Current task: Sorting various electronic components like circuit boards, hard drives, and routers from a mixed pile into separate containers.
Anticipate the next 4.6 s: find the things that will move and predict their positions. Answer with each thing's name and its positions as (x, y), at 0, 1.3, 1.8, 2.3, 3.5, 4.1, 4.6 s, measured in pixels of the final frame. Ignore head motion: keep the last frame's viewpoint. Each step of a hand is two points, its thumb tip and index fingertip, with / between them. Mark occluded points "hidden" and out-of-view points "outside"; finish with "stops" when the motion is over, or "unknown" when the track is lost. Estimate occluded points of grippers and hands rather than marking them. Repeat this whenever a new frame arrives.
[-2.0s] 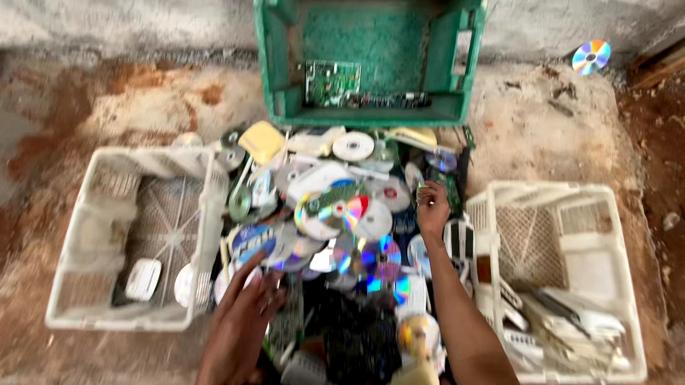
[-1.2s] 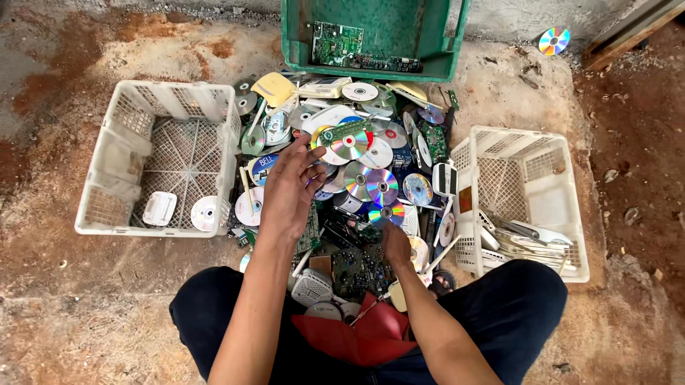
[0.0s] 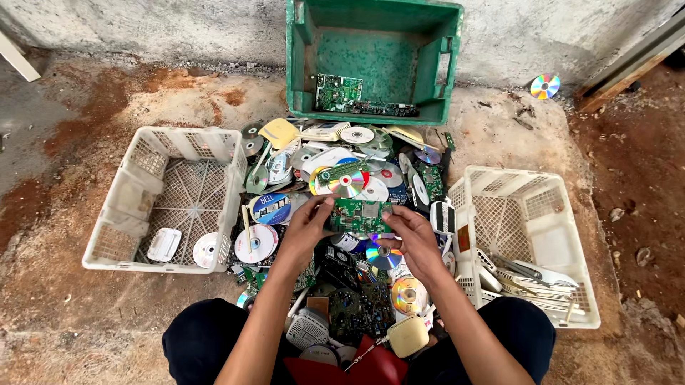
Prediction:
small green rectangular circuit board: (360, 216) (367, 203) (371, 198) stops
left hand: (327, 198)/(330, 193) (332, 201)/(333, 192) (337, 202)/(335, 187) (334, 201)/(338, 185) (337, 202)/(334, 179) (334, 204)/(335, 177) (330, 198)/(337, 194)
right hand: (384, 217)/(384, 211) (399, 210)/(399, 203) (402, 206)/(403, 195) (418, 205)/(410, 188) (411, 211)/(410, 194) (414, 209)/(412, 190) (406, 209)/(401, 201)

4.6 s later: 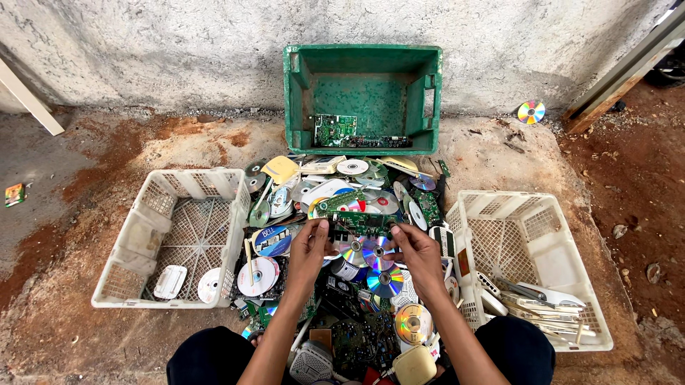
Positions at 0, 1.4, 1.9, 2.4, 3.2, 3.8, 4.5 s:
small green rectangular circuit board: (362, 224) (326, 147) stops
large green circuit board with grey heatsink: (308, 310) hidden hidden hidden hidden (309, 289) (320, 274)
right hand: (396, 232)/(391, 224) (333, 149)/(336, 149) (331, 152)/(332, 148) (350, 166)/(344, 161) (352, 266)/(350, 264) (302, 304)/(318, 299) (329, 269)/(336, 262)

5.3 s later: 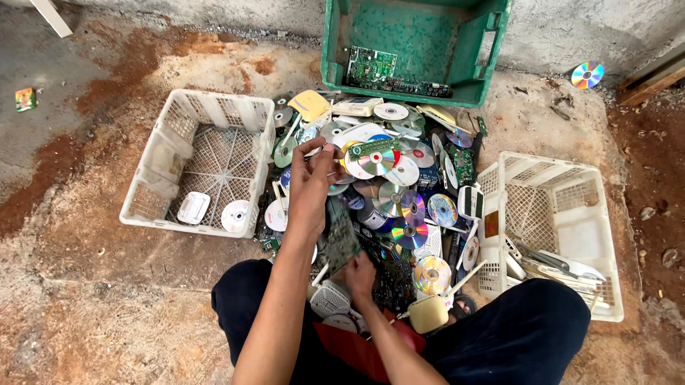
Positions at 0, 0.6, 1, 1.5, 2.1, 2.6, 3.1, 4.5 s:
large green circuit board with grey heatsink: (339, 235) (340, 221) (375, 193) (439, 166) (435, 154) (437, 150) (433, 148) (425, 148)
left hand: (328, 149)/(325, 144) (329, 147)/(327, 141) (333, 147)/(330, 141) (356, 133)/(342, 135) (360, 129)/(346, 133) (360, 132)/(349, 130) (348, 138)/(340, 131) (353, 148)/(360, 141)
right hand: (350, 255)/(355, 256) (350, 225)/(351, 229) (395, 202)/(403, 217) (512, 159)/(505, 159) (498, 176)/(500, 157) (503, 174)/(498, 163) (499, 171)/(498, 162) (471, 183)/(485, 167)

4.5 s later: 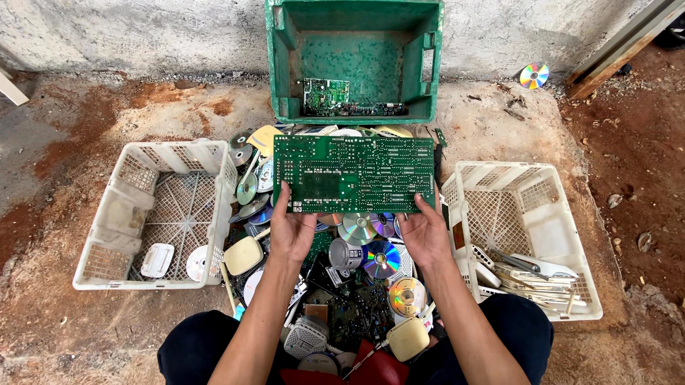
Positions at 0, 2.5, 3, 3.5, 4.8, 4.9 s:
large green circuit board with grey heatsink: (354, 174) (331, 107) (335, 111) (335, 104) stops
square green circuit board: (318, 246) (318, 246) (318, 246) (318, 246) (311, 259) (313, 258)
right hand: (416, 199)/(428, 181) (355, 108)/(370, 106) (364, 117)/(370, 98) (377, 136)/(373, 130) (325, 257)/(317, 250) (330, 258)/(322, 254)

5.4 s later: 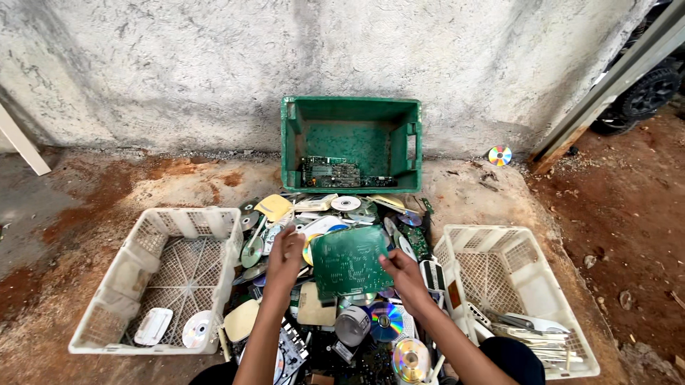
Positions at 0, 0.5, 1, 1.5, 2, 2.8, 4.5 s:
square green circuit board: (351, 262) (366, 243) (361, 244) (363, 244) (373, 241) (369, 249) (367, 238)
left hand: (300, 236)/(297, 228) (325, 256)/(324, 245) (315, 251)/(319, 247) (318, 251)/(319, 248) (324, 246)/(326, 242) (322, 248)/(323, 237) (316, 247)/(315, 232)
right hand: (377, 261)/(384, 267) (407, 255)/(404, 251) (401, 255)/(399, 245) (401, 254)/(400, 246) (407, 250)/(407, 248) (407, 253)/(408, 241) (401, 241)/(397, 234)

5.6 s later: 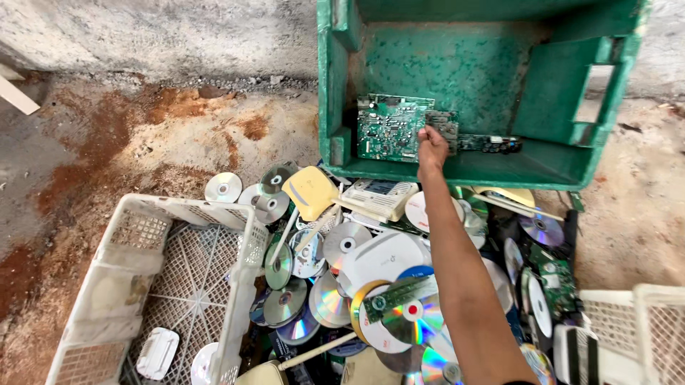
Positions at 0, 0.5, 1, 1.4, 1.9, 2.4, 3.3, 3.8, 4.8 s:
right hand: (421, 127)/(423, 123) (420, 149)/(435, 123) (444, 196)/(435, 181) (450, 348)/(438, 328) (417, 340)/(415, 317) (418, 280)/(412, 265) outside outside outside

